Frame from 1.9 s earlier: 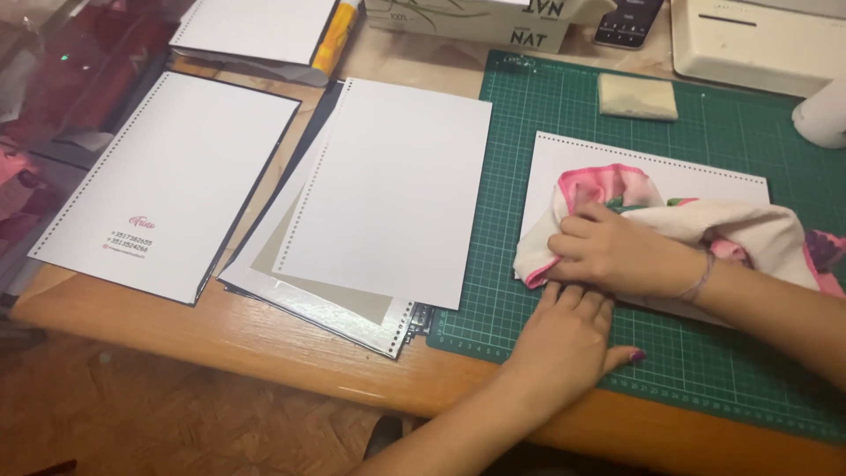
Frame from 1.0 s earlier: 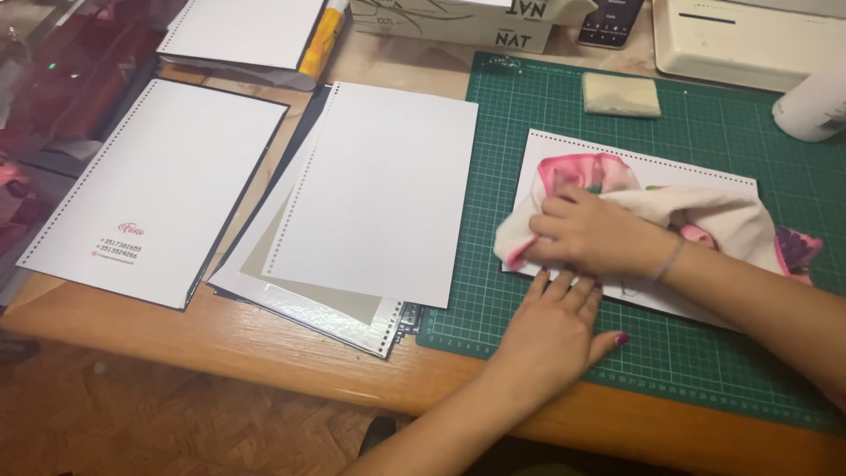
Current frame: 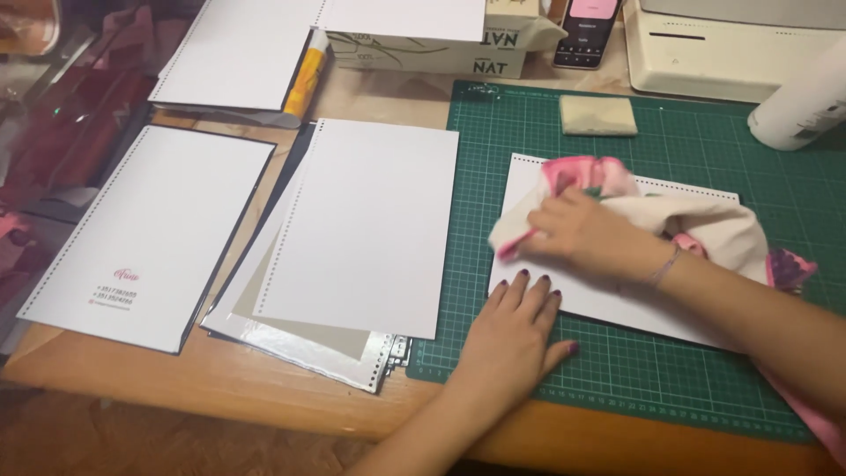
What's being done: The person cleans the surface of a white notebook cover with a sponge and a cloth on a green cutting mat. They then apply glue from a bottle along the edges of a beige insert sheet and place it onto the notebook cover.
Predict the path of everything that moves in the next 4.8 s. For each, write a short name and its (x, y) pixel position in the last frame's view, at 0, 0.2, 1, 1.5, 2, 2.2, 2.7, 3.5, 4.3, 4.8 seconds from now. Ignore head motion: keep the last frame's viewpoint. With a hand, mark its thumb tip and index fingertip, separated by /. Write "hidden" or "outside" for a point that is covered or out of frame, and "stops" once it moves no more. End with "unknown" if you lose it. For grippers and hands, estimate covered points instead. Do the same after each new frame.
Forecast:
white and pink cloth: (668, 222) (660, 213) (723, 177) (754, 183) outside outside outside outside stops
white notebook cover with pink logo: (615, 251) (615, 249) (624, 249) (611, 245) (626, 247) (630, 245) (627, 246) (627, 239) (599, 185) (599, 187)
left hand: (576, 347)/(554, 291) (576, 349)/(556, 295) (577, 325)/(561, 293) (543, 234)/(527, 166) (546, 236)/(526, 161) (547, 235)/(527, 161) (546, 222)/(521, 162) (503, 150)/(484, 138) (485, 138)/(488, 123) (472, 131)/(483, 133)
right hand: (534, 251)/(507, 252) (536, 257)/(524, 256) (591, 133)/(587, 134) (589, 187)/(588, 179) (726, 203)/(711, 194) (771, 210)/(733, 189) (770, 220)/(743, 179) (722, 249)/(735, 193) (716, 167)/(719, 144) (717, 169)/(702, 148)

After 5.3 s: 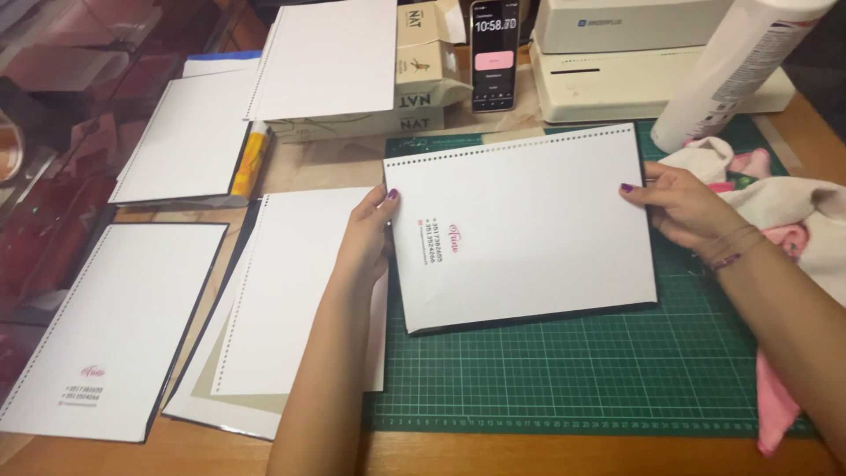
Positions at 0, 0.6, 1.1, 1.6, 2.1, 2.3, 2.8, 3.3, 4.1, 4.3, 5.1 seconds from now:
white notebook cover with pink logo: (520, 225) (526, 248) (529, 247) (534, 235) (546, 196) (549, 192) (493, 164) (489, 199) (457, 201) (424, 206) (296, 242)
left hand: (397, 195)/(408, 187) (412, 209)/(412, 171) (408, 198)/(396, 181) (397, 201)/(370, 167) (433, 245)/(443, 235) (434, 236)/(440, 239) (385, 218)/(392, 219) (385, 256)/(396, 250) (384, 273)/(375, 239) (363, 290)/(352, 256) (131, 362)/(215, 287)
right hand: (621, 193)/(608, 176) (623, 199)/(607, 184) (624, 195)/(611, 184) (631, 189)/(617, 177) (653, 164)/(643, 154) (656, 159)/(653, 153) (617, 217)/(595, 169) (628, 246)/(591, 189) (592, 182)/(570, 151) (563, 167)/(540, 142) (463, 187)/(450, 165)

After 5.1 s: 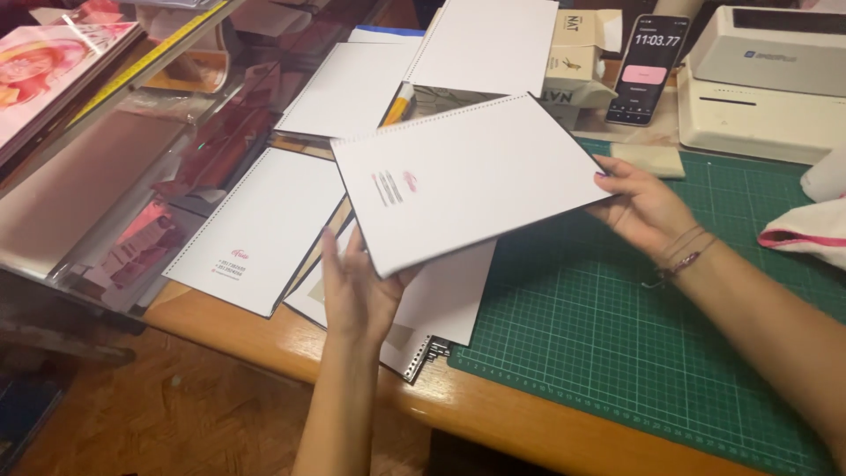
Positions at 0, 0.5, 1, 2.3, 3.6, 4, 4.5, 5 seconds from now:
white notebook cover with pink logo: (460, 177) (298, 188) (119, 122) outside hidden hidden hidden hidden
blank white punched sheet: (436, 291) (436, 291) (436, 291) (436, 291) (573, 170) (663, 217) (684, 206) (671, 215)
notebook cover with beige board panel: (394, 337) (394, 337) (394, 337) (394, 337) (394, 337) (381, 250) (382, 249) (372, 245)
left hand: (320, 234)/(377, 201) (316, 228)/(319, 219) (107, 148)/(120, 142) (387, 256)/(378, 215) (477, 221)/(466, 184) (496, 227)/(470, 190) (503, 201)/(506, 192) (521, 206)/(497, 201)
right hand: (596, 178)/(586, 157) (439, 232)/(431, 192) (254, 151)/(247, 136) (357, 174)/(354, 160) (688, 172)/(692, 169) (796, 237)/(800, 235) (813, 241)/(818, 237) (802, 245)/(805, 239)

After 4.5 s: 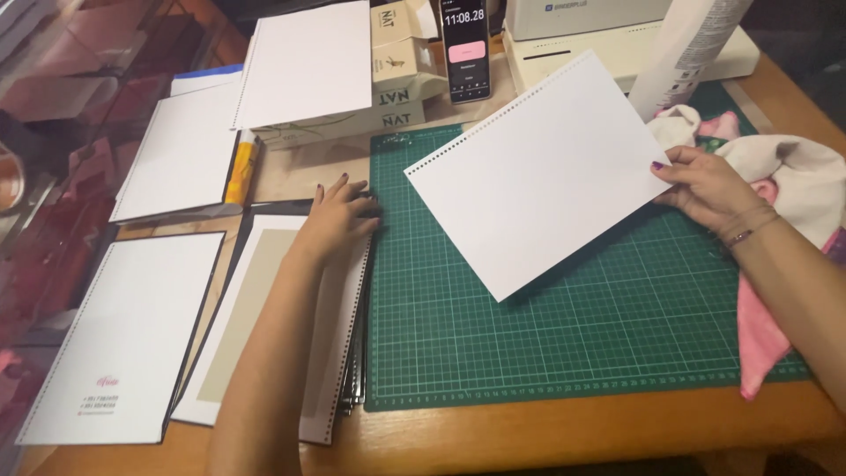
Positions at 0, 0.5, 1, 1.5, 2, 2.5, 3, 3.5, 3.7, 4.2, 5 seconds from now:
blank white punched sheet: (542, 172) (536, 182) (552, 169) (565, 151) (531, 263) (535, 240) (529, 261) (534, 264) stops
notebook cover with beige board panel: (271, 317) (256, 318) (372, 310) (493, 267) (424, 310) (556, 340) stops
left hand: (377, 224)/(379, 213) (395, 224)/(373, 226) (390, 114)/(381, 148) (384, 174)/(386, 185) (398, 224)/(395, 193) (454, 257)/(447, 216) (453, 283)/(437, 232) (451, 287)/(427, 239) (449, 283)/(432, 240) (438, 287)/(434, 244) (441, 287)/(434, 242)
right hand: (653, 169)/(656, 164) (646, 174)/(647, 168) (655, 169)/(648, 156) (691, 164)/(693, 143) (634, 246)/(610, 187) (636, 262)/(604, 227) (639, 258)/(609, 220) (640, 258)/(610, 222) (640, 256)/(609, 222) (636, 240)/(614, 212) (638, 246)/(615, 216)

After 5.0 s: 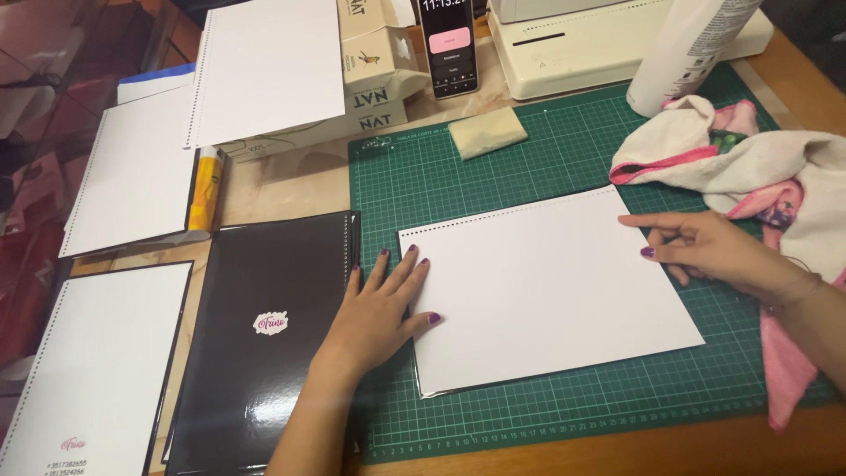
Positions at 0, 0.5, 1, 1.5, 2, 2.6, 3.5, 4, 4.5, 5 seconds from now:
blank white punched sheet: (542, 288) (547, 286) (551, 286) (550, 286) (551, 286) (542, 289) (547, 292) (541, 298) (498, 204) (514, 153)
notebook cover with beige board panel: (529, 376) (529, 376) (529, 376) (529, 376) (529, 376) (529, 376) (529, 376) (529, 376) (529, 376) (550, 311)
left hand: (435, 316)/(424, 263) (438, 314)/(425, 262) (437, 316)/(425, 264) (438, 317)/(426, 263) (438, 317)/(426, 263) (437, 319)/(425, 262) (439, 326)/(426, 263) (438, 323)/(425, 261) (421, 269)/(400, 228) (454, 340)/(438, 265)
right hand: (648, 256)/(621, 221) (649, 257)/(619, 223) (646, 247)/(619, 222) (646, 247)/(619, 223) (647, 247)/(618, 224) (645, 244)/(617, 224) (641, 253)/(617, 225) (642, 249)/(622, 207) (617, 128)/(608, 87) (594, 121)/(584, 90)

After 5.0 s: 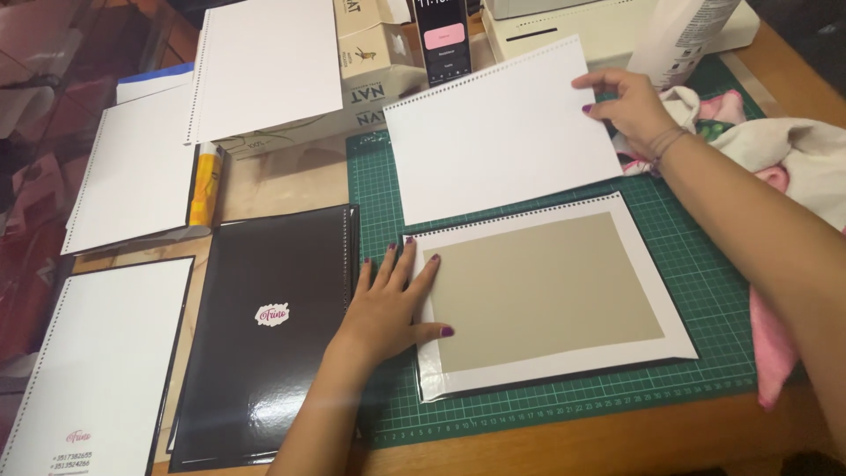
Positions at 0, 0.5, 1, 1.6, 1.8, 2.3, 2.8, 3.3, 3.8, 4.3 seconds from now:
white and pink cloth: (767, 159) (767, 159) (816, 152) (761, 156) stops
blank white punched sheet: (502, 135) (516, 159) stops
white glue bottle with red nozzle: (682, 40) (682, 40) (682, 40) (676, 38) (636, 29) (528, 106) (438, 96) (422, 95) (394, 100) (380, 105)
left hand: (451, 330)/(435, 257) (450, 336)/(434, 260) (451, 337)/(435, 260) (451, 335)/(436, 259) (446, 300)/(436, 254) (465, 200)/(459, 142) (473, 179)/(397, 100) (414, 214)/(409, 203) (522, 332)/(513, 270) (522, 335)/(513, 272)
right hand: (586, 115)/(575, 85) (607, 128)/(603, 106) (665, 159)/(658, 149) (652, 32)/outside (625, 63)/(635, 33) (506, 109)/(507, 123) (475, 126)/(488, 49) (413, 130)/(421, 60) (401, 132)/(394, 87) (392, 137)/(379, 92)

